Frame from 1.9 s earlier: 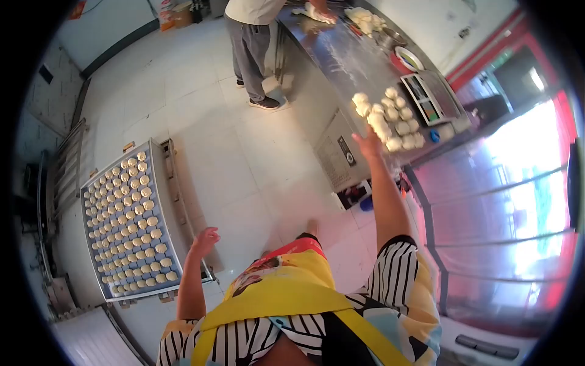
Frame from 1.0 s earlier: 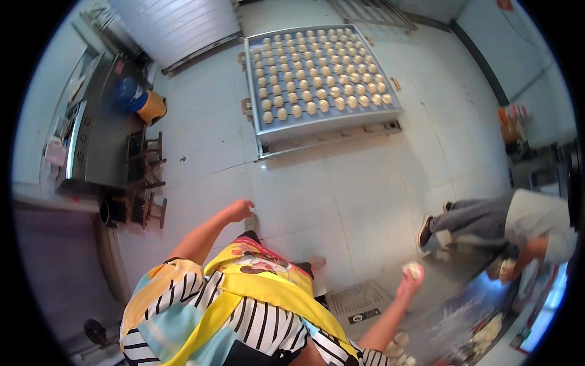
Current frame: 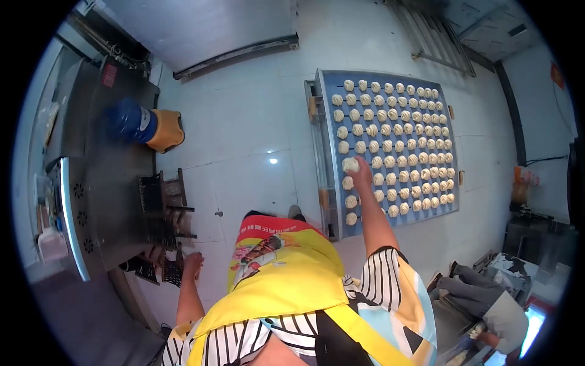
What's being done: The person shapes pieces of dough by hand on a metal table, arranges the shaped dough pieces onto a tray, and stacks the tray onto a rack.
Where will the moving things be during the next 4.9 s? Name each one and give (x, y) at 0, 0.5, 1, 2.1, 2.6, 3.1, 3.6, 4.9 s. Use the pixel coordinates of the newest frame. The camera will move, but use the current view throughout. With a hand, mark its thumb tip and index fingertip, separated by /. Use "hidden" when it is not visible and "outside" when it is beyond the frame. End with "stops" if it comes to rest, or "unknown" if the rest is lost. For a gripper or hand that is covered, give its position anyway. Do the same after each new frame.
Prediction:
twisted dough bun: (350, 166) (335, 83) (334, 77) (335, 82) stops
left hand: (204, 258)/(203, 257) (186, 137)/(186, 137) (212, 133)/(210, 134) (231, 104)/(230, 105) (238, 85)/(237, 87) (259, 38)/(262, 37) (337, 16)/(338, 17) (413, 25)/(412, 23)
right hand: (348, 173)/(357, 158) (339, 92)/(339, 79) (334, 86)/(336, 73) (344, 85)/(352, 75) (346, 79)/(355, 69) (329, 99)/(342, 104) (307, 90)/(316, 103) (399, 38)/(400, 50)

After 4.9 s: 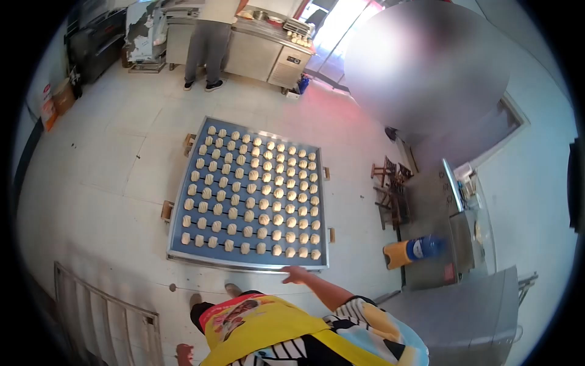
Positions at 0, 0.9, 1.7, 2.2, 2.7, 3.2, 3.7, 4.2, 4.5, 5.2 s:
perforated metal steamer tray: hidden (503, 352) (493, 364) (518, 349) (518, 344) (519, 345) (520, 340) outside (419, 340) (317, 329)
left hand: (193, 346)/(193, 350) (420, 331)/(434, 325) (493, 360)/(501, 365) (504, 365)/outside unknown
right hand: (281, 283)/(280, 269) outside unknown

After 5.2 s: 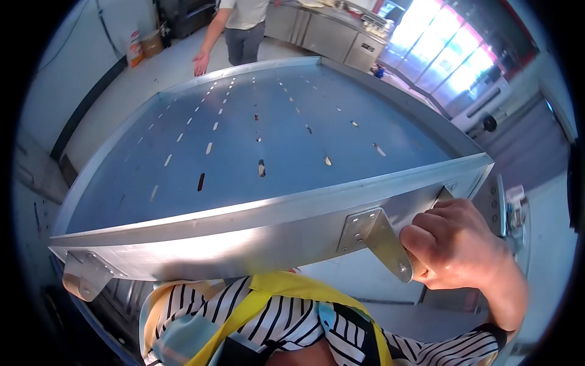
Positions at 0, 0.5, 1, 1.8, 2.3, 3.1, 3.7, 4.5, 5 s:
perforated metal steamer tray: (265, 146) (262, 75) (277, 87) (343, 110) (331, 119) (337, 115) (332, 113) (330, 94) (330, 94)
right hand: (425, 252)/(436, 247) (412, 96)/(417, 85) (412, 93)/(412, 86) (389, 123)/(387, 122) (377, 135)/(376, 135) (371, 137)/(368, 137) (364, 139)/(361, 139) (438, 148)/(438, 149) (419, 77)/(419, 76)

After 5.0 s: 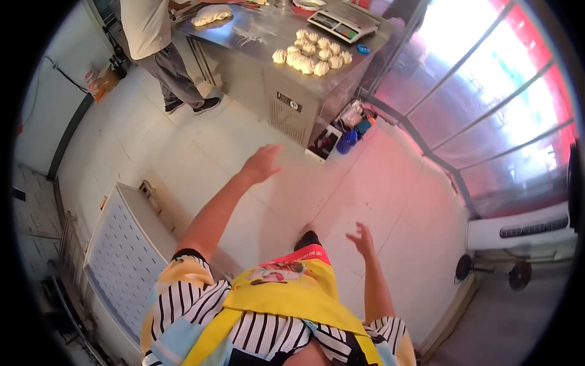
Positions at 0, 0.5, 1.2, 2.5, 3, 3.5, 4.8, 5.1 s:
row of twisted dough buns: (300, 62) (300, 62) (297, 66) (188, 263) (176, 279) stops
bunch of twisted dough buns: hidden hidden hidden hidden hidden (302, 44) (329, 44) (330, 34)
left hand: (279, 168)/(280, 145) (279, 59)/(285, 39) (286, 56)/(301, 50) (186, 267)/(182, 274) (181, 278)/(167, 281) (227, 144)/(222, 134) (313, 58)/(321, 49) (314, 41)/(320, 32)
right hand: (346, 236)/(357, 223) (321, 70)/(325, 53) (302, 67)/(309, 52) (175, 256)/(170, 264) (170, 263)/(155, 264) (268, 122)/(267, 103) (326, 59)/(329, 51) (327, 59)/(329, 49)

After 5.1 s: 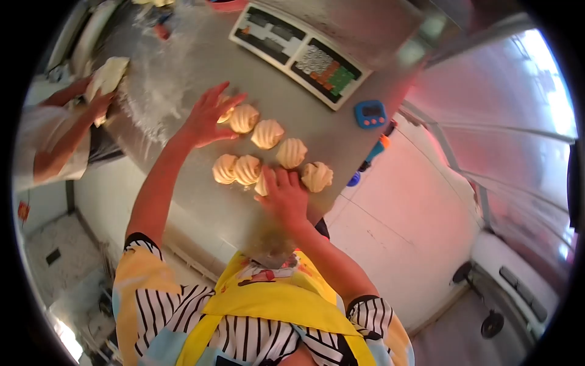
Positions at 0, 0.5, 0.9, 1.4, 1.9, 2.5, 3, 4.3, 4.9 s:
bunch of twisted dough buns: (243, 171) (237, 162) (231, 163) (206, 271) (178, 302) (165, 287) stops
three twisted dough buns: (292, 153) (292, 153) (292, 153) (292, 153) hidden hidden hidden (151, 265) (148, 290)
left hand: (232, 134)/(242, 95) (208, 158)/(214, 134) (225, 169)/(231, 145) (208, 279)/(200, 263) (184, 307)/(177, 305) (171, 290)/(165, 293) (154, 278)/(146, 271) (152, 273)/(147, 266) (148, 294)/(145, 294)
right hand: (263, 197)/(265, 167) (261, 185)/(264, 158) (248, 181)/(244, 148) (218, 271)/(205, 256) (175, 301)/(172, 301) (162, 284)/(159, 289) (165, 267)/(153, 256) (149, 276)/(139, 269) (144, 290)/(143, 295)

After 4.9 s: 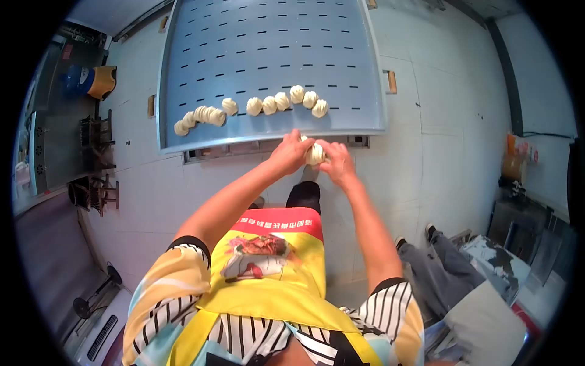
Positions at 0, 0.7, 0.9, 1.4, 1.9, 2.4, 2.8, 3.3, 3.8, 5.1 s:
three twisted dough buns: (314, 153) (328, 77) stops
twisted dough bun: (320, 109) (320, 109) (316, 108) (366, 111) stops
twisted dough bun: (310, 100) (310, 100) (311, 100) (349, 107) stops
twisted dough bun: (297, 93) (297, 93) (297, 93) (297, 93) (297, 93) (297, 93) (307, 103) (320, 104) stops
twisted dough bun: (282, 102) (282, 102) (282, 102) (282, 102) (282, 102) (282, 102) (285, 102) (299, 106) stops
twisted dough bun: (269, 105) (269, 105) (269, 105) (269, 105) (269, 105) (269, 105) (269, 105) (269, 105) (266, 103) (253, 100)
twisted dough bun: (254, 106) (254, 106) (254, 106) (254, 106) (254, 106) (254, 106) (254, 106) (254, 106) (255, 103) (241, 103)
left hand: (308, 159)/(315, 140) (302, 100)/(311, 80) (308, 98)/(315, 88) (347, 112)/(349, 95) (338, 108)/(336, 88) (286, 106)/(283, 83) (282, 106)/(286, 90) (295, 111)/(296, 90) (258, 111)/(259, 95) (212, 121)/(214, 104)
right hand: (320, 167)/(318, 142) (325, 102)/(333, 81) (311, 114)/(318, 94) (366, 114)/(366, 97) (360, 111)/(362, 92) (338, 107)/(342, 87) (306, 109)/(306, 93) (319, 109)/(319, 88) (267, 113)/(265, 95) (229, 111)/(217, 96)

